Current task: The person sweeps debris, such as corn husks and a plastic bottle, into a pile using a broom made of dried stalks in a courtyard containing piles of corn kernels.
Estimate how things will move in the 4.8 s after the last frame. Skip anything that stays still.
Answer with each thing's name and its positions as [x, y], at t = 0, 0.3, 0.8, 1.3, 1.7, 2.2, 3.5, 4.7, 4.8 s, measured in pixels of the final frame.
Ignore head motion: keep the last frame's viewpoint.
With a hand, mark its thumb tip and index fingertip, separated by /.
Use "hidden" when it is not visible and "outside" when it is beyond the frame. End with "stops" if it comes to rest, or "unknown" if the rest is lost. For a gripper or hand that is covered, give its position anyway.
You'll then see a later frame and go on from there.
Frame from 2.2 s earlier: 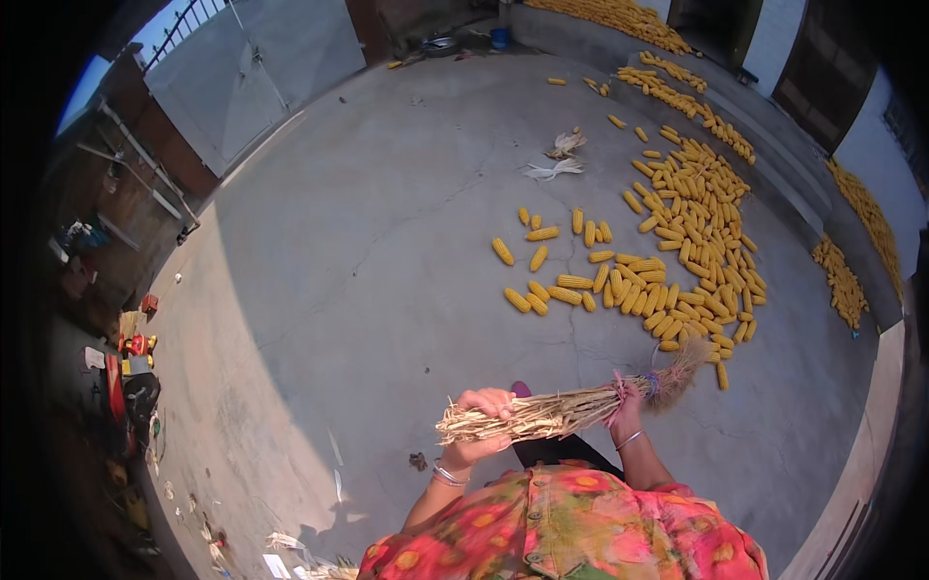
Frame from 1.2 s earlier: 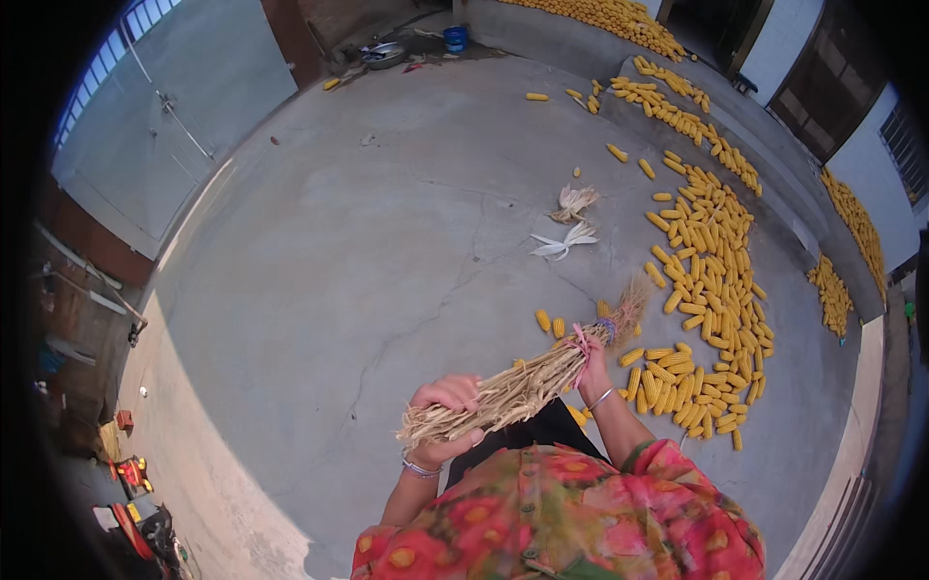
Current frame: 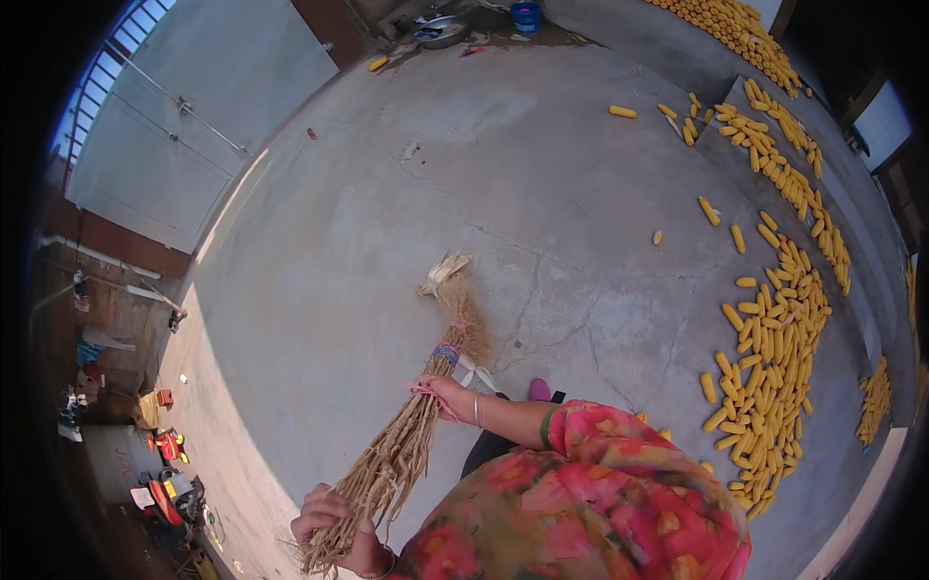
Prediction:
dried stalk broom: [421, 409] [367, 464] [385, 448] [313, 531] [284, 479] [262, 426] outside outside outside
tan corn husk: [447, 273] [302, 348] [337, 326] [337, 326] [337, 326] [321, 341] [274, 497] stops
white corn husk: [479, 376] [358, 411] [288, 451] [217, 511] [332, 483] stops
left hand: [369, 524]/[329, 524] [313, 565]/[284, 561] [334, 519]/[316, 522] outside [282, 555]/[276, 565] [229, 468]/[224, 475] outside outside outside
right hand: [418, 381]/[415, 389] [394, 404]/[388, 415] [418, 388]/[416, 401] [319, 500]/[324, 508] [290, 417]/[294, 426] [283, 388]/[285, 398] outside outside outside

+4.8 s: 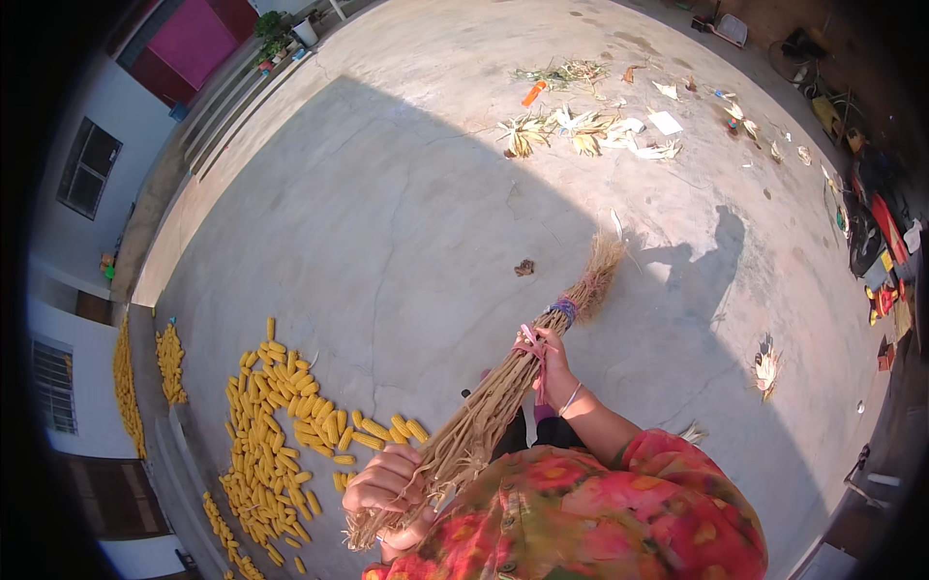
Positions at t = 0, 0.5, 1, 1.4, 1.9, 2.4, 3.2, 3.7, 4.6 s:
dried stalk broom: [511, 380] [423, 273] [428, 175] [382, 148] [489, 91] [397, 58] [426, 45] [415, 28] outside
small dark brown scrap: [524, 268] [524, 268] [544, 112] [686, 269] stops
orange wrapper: [533, 94] [533, 94] [533, 94] [533, 94] [533, 94] [533, 94] [533, 94] [533, 94] outside
yellowish corn husk: [523, 135] [523, 135] [523, 135] [523, 135] [523, 135] [523, 135] [478, 7] [698, 196] [698, 196]
pale corn husk: [585, 133] [585, 133] [585, 133] [585, 133] [585, 133] [585, 133] outside [662, 141] [662, 141]
left hand: [436, 510]/[401, 505] [350, 305]/[320, 300] [330, 186]/[311, 185] [360, 123]/[337, 129] [428, 60]/[415, 55] [366, 33]/[348, 32] [371, 28]/[363, 26] outside outside
right hand: [540, 328]/[524, 337] [458, 259]/[446, 268] [486, 178]/[477, 186] [394, 163]/[387, 170] [538, 115]/[532, 120] [411, 83]/[401, 87] [479, 61]/[472, 66] [424, 51]/[418, 53] [519, 24]/[509, 27]

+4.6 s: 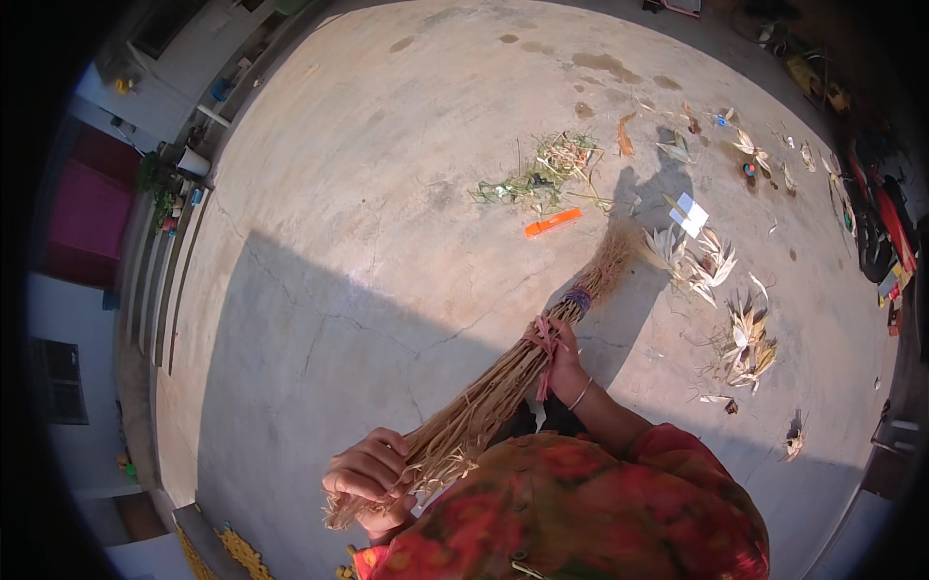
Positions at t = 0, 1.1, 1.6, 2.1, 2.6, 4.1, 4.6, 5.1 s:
dried stalk broom: [511, 374] [460, 223] [424, 154] [584, 141] [541, 79] [519, 9] [642, 35] outside
orange wrapper: [552, 222] [539, 115] [710, 183] stops
clump of green weeds: [544, 171] [544, 171] [544, 171] [623, 64] [736, 240] stops
left hand: [414, 499]/[381, 495] [338, 240]/[322, 235] [394, 130]/[369, 135] [529, 88]/[510, 73] [475, 41]/[452, 34] outside outside outside
right hand: [558, 321]/[537, 326] [541, 212]/[533, 214] [441, 164]/[433, 168] [621, 169]/[617, 173] [569, 111]/[557, 111] [516, 36]/[513, 37] [667, 81]/[658, 79] [634, 36]/[629, 35]

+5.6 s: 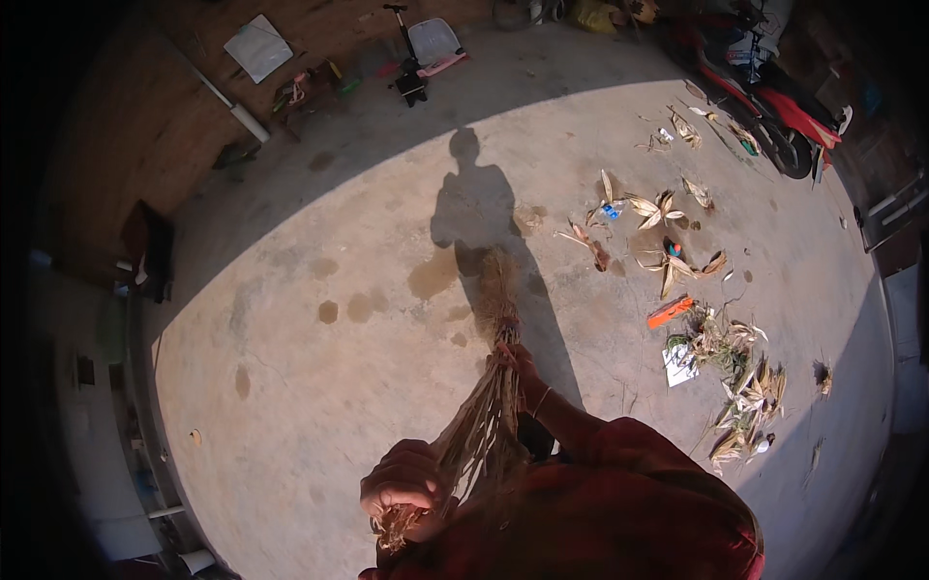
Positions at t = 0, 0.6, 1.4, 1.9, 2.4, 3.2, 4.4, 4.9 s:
dried stalk broom: [493, 389] [502, 266] [611, 164] [591, 92] [503, 39] [422, 58] [481, 11] [485, 3]
plastic bottle with blue label: [608, 210] [608, 210] [666, 104] [728, 224] stops
left hand: [467, 483]/[440, 495] [410, 295]/[398, 327] [591, 128]/[577, 99] [566, 15]/outside [415, 30]/[411, 27] [414, 7]/[406, 15] outside outside
right hand: [517, 345]/[508, 347] [543, 255]/[532, 254] [629, 187]/[622, 190] [615, 141]/[603, 138] [536, 81]/[525, 87] [421, 96]/[420, 98] [497, 33]/[492, 36] [513, 30]/[505, 31]

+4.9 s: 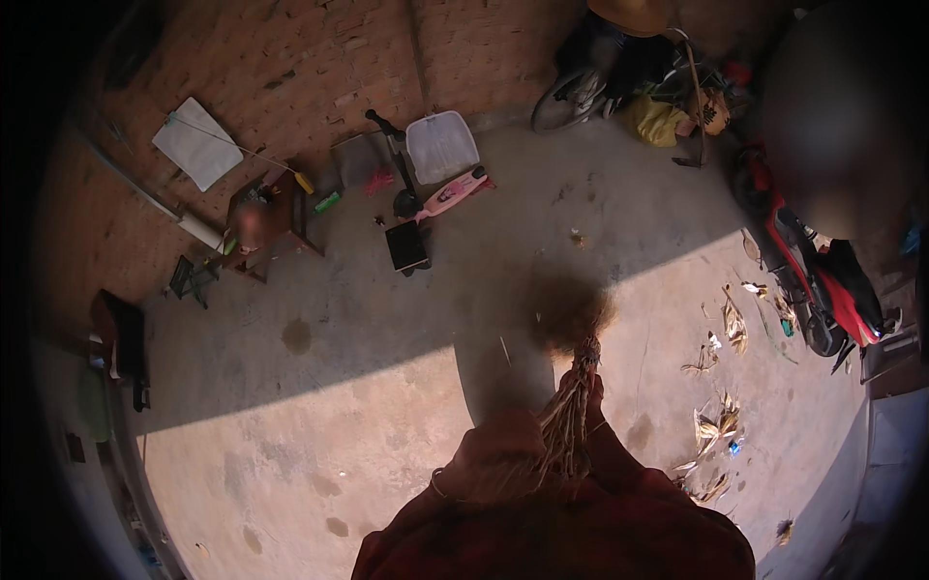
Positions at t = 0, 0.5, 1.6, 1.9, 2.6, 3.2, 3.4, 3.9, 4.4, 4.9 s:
dried stalk broom: [573, 389] [594, 256] [687, 158] [666, 115] [735, 119] [783, 153] [794, 151] [789, 144] [813, 168] [843, 226]
left hand: [533, 463]/[535, 444] [591, 296]/[580, 277] [693, 114]/[690, 112] [685, 81]/[683, 83] [732, 84]/[732, 77] [790, 117]/[789, 110] [795, 109]/[793, 103] [797, 114]/[799, 111] [817, 132]/[821, 127] [852, 193]/[854, 190]
right hand: [596, 367]/[583, 373] [605, 248]/[598, 253] [688, 190]/[683, 191] [658, 142]/[652, 141] [733, 150]/[729, 146] [771, 180]/[769, 175] [786, 182]/[782, 176] [779, 171]/[777, 165] [809, 210]/[807, 204] [832, 257]/[831, 252]

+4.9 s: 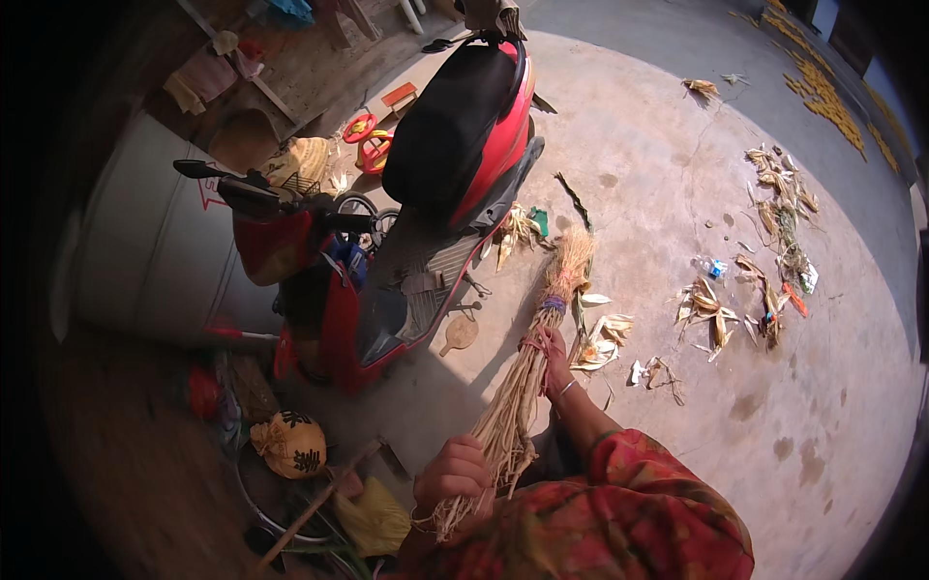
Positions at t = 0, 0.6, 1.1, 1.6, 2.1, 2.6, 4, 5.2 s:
dried stalk broom: [523, 380] [535, 299] [546, 234] [599, 191] [604, 196] [581, 310] [703, 462] [730, 436]
green plastic scrap: [539, 222] [560, 204] [581, 188] [650, 191] [649, 198] [649, 198] [649, 198] hidden
long green stalk: [576, 206] [576, 206] [576, 206] [654, 205] [680, 213] stops
cream corn husk: [514, 231] [514, 231] [549, 189] [618, 110] [634, 108] [656, 192] stops
broad whitish corn husk: [602, 341] [602, 341] [602, 341] [602, 341] [602, 341] [602, 341] [745, 327] [766, 323]
left hand: [495, 492]/[474, 491] [511, 366]/[500, 362] [556, 289]/[555, 288] [604, 226]/[596, 219] [609, 220]/[597, 211] [574, 408]/[555, 405] outside [741, 556]/[734, 572]
right hand: [546, 326]/[534, 332] [555, 269]/[548, 269] [555, 221]/[540, 220] [606, 194]/[591, 190] [606, 194]/[596, 199] [599, 261]/[590, 270] [685, 382]/[672, 390] [706, 361]/[691, 369]

